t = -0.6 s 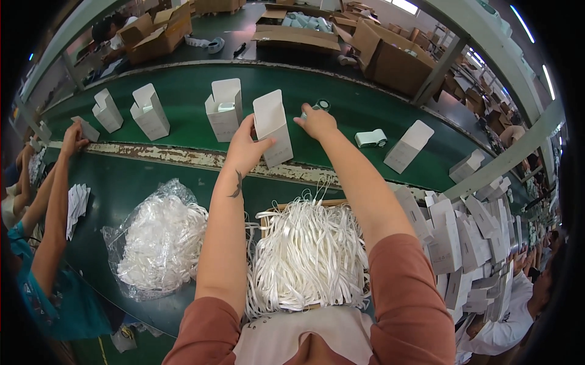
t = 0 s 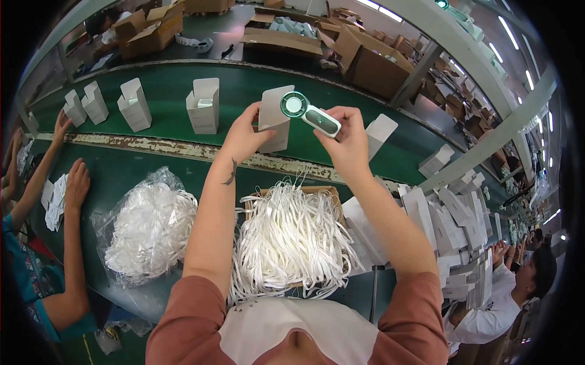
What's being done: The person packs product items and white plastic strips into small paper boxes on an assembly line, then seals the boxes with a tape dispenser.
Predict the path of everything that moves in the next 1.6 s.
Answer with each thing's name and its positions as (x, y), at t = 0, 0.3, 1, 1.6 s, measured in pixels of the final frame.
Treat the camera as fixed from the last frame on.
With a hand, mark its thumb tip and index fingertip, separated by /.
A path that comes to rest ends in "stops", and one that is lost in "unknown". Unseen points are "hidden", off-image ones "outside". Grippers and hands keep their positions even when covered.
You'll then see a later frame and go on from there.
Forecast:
small white paper box: (275, 120) (309, 118) (317, 127) (314, 130)
mint green handheld mini fan: (309, 113) (313, 142) (314, 150) (311, 154)
left hand: (273, 133)/(267, 106) (300, 146)/(300, 110) (303, 153)/(309, 119) (300, 152)/(306, 121)
right hand: (315, 132)/(332, 119) (315, 162)/(339, 153) (302, 177)/(325, 175) (299, 178)/(321, 175)

